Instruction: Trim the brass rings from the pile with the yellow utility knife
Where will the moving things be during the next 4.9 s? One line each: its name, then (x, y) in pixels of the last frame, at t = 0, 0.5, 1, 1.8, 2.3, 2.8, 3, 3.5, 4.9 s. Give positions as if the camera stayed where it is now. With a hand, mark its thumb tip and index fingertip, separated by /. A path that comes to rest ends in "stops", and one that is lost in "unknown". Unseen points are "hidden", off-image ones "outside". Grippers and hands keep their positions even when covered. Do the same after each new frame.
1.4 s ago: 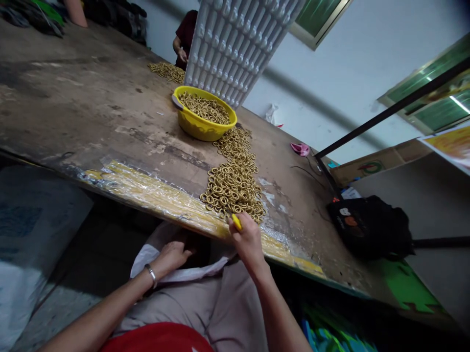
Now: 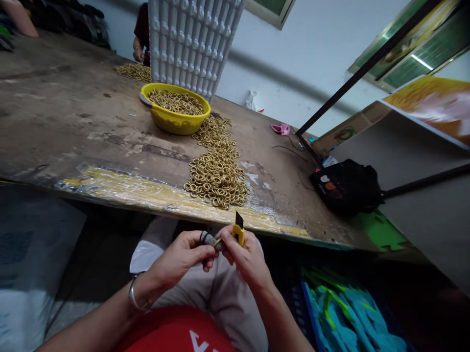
yellow utility knife: (239, 232) (236, 241) (233, 249) (234, 225) (219, 198) (223, 193) (233, 192) (231, 230) (221, 207)
brass ring: (217, 242) (217, 241) (217, 241) (215, 237) (201, 228) hidden hidden hidden hidden
brass ring: hidden hidden hidden hidden hidden hidden hidden (217, 233) (208, 223)
left hand: (217, 250)/(216, 255) (217, 251)/(213, 260) (216, 247)/(211, 257) (212, 246)/(205, 257) (199, 225)/(199, 227) (204, 223)/(200, 232) (202, 223)/(202, 223) (214, 237)/(217, 236) (208, 223)/(203, 228)
right hand: (222, 231)/(218, 242) (217, 241)/(214, 247) (222, 247)/(217, 245) (243, 232)/(237, 230) (228, 202)/(222, 198) (228, 196)/(226, 198) (218, 195)/(223, 203) (216, 225)/(221, 235) (227, 210)/(221, 207)

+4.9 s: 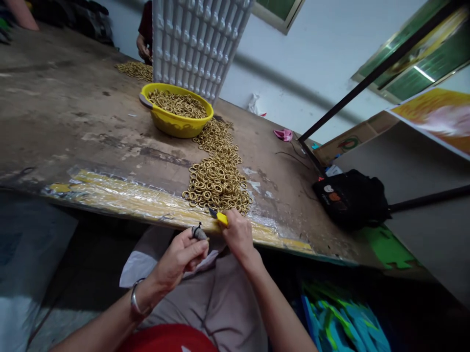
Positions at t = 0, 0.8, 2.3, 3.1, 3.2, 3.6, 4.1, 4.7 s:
yellow utility knife: (221, 218) (238, 238) (235, 230) (234, 230) (234, 238) (225, 253) (237, 228) (225, 227)
brass ring: hidden (213, 233) (213, 258) hidden hidden hidden hidden hidden
brass ring: hidden hidden hidden (209, 233) (210, 240) (215, 245) (212, 256) hidden
left hand: (208, 240)/(202, 245) (208, 233)/(206, 237) (212, 265)/(204, 270) (207, 234)/(208, 238) (212, 242)/(214, 245) (216, 250)/(211, 257) (212, 264)/(205, 273) (199, 234)/(196, 237)
right hand: (228, 221)/(222, 218) (222, 236)/(221, 243) (241, 238)/(233, 236) (217, 228)/(217, 231) (217, 234)/(216, 236) (226, 253)/(218, 252) (241, 233)/(234, 229) (216, 227)/(220, 236)

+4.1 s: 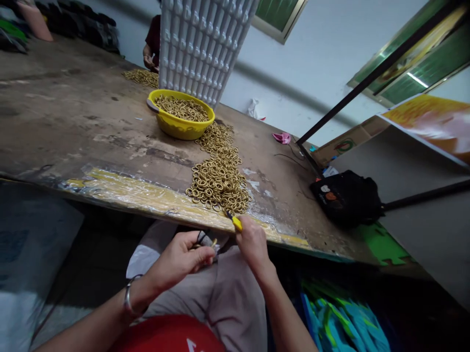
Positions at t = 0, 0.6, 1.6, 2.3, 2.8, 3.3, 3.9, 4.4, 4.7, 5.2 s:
yellow utility knife: (236, 223) (226, 220) (227, 253) (205, 206) (226, 225) (223, 246) (246, 224) (235, 216) (248, 214) (243, 236)
brass ring: hidden (210, 223) (219, 245) hidden hidden hidden hidden hidden hidden hidden
brass ring: hidden hidden hidden hidden (205, 224) (213, 234) (211, 241) (200, 233) hidden hidden
left hand: (215, 250)/(208, 259) (202, 225)/(199, 229) (218, 254)/(210, 257) (185, 230)/(185, 234) (203, 230)/(205, 231) (212, 240)/(210, 249) (213, 245)/(207, 254) (203, 229)/(203, 234) (213, 232)/(208, 240) (218, 234)/(214, 234)
right hand: (241, 227)/(233, 224) (218, 221)/(220, 228) (232, 253)/(222, 252) (214, 213)/(209, 210) (210, 224)/(213, 226) (220, 248)/(214, 249) (246, 227)/(242, 227) (232, 217)/(233, 221) (239, 212)/(239, 215) (226, 235)/(226, 233)

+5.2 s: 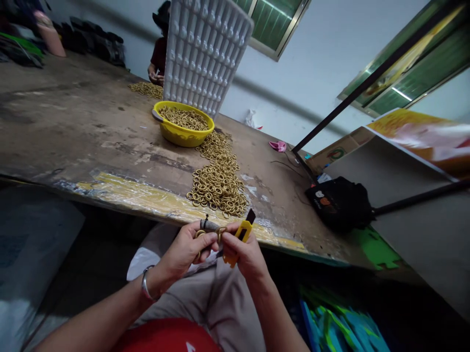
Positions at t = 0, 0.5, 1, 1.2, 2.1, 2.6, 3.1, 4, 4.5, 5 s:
yellow utility knife: (242, 235) (235, 238) (238, 239) (240, 237) (227, 249) (226, 248) (238, 239) (245, 243) (229, 254) (257, 236)
brass ring: (221, 233) (216, 237) (220, 242) (221, 244) (220, 236) (219, 236) (217, 241) (221, 242) (222, 240) (223, 250)
left hand: (218, 233)/(215, 234) (214, 241)/(212, 243) (220, 251)/(218, 253) (220, 252)/(219, 255) (220, 243)/(213, 246) (220, 243)/(216, 245) (215, 240)/(210, 246) (219, 245)/(217, 250) (218, 244)/(215, 249) (221, 260)/(216, 261)
right hand: (225, 234)/(226, 233) (216, 240)/(217, 247) (220, 238)/(218, 245) (224, 234)/(220, 245) (238, 254)/(226, 247) (234, 243)/(229, 244) (230, 235)/(228, 248) (224, 244)/(224, 246) (234, 257)/(222, 248) (246, 233)/(243, 239)

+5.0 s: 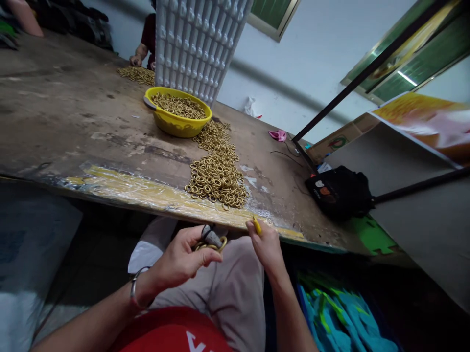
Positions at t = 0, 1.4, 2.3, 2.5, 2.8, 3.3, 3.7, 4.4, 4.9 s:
yellow utility knife: (257, 226) (238, 242) (238, 243) (235, 241) (236, 238) (224, 249) (228, 232) (226, 203) (233, 226)
left hand: (220, 253)/(215, 253) (216, 231)/(214, 245) (217, 246)/(214, 247) (219, 251)/(213, 253) (217, 250)/(212, 251) (219, 245)/(212, 249) (214, 252)/(207, 256) (198, 237)/(196, 240) (215, 230)/(215, 232)
right hand: (245, 223)/(242, 230) (223, 240)/(222, 246) (219, 243)/(218, 236) (215, 244)/(217, 242) (219, 236)/(218, 246) (230, 252)/(221, 247) (240, 237)/(234, 237) (224, 206)/(226, 212) (218, 221)/(216, 230)

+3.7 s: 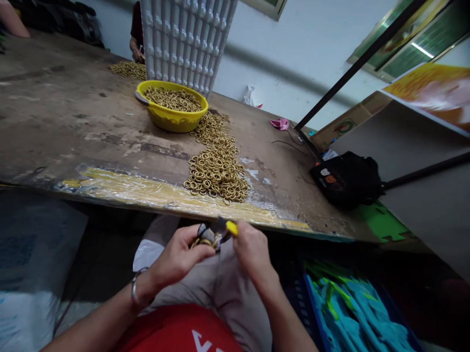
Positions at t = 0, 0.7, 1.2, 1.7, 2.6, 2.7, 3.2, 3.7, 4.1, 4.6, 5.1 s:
yellow utility knife: (231, 228) (228, 199) (234, 222) (223, 233) (231, 193) (237, 195) (236, 216) (244, 220) (227, 232) (242, 217) (245, 225)
brass ring: hidden hidden hidden hidden hidden hidden (215, 219) (224, 229) (221, 222) (218, 236) (219, 223)
left hand: (215, 250)/(208, 254) (200, 234)/(198, 237) (215, 227)/(216, 229) (217, 228)/(211, 236) (200, 214)/(202, 224) (202, 211)/(200, 221) (214, 218)/(214, 224) (224, 234)/(218, 239) (222, 229)/(216, 236) (219, 236)/(213, 245) (218, 232)/(215, 228)
right hand: (243, 232)/(237, 233) (226, 202)/(228, 207) (218, 218)/(217, 227) (232, 236)/(221, 232) (226, 193)/(224, 196) (225, 194)/(225, 198) (219, 217)/(217, 222) (226, 219)/(226, 232) (233, 234)/(224, 232) (238, 219)/(237, 225) (224, 224)/(223, 224)

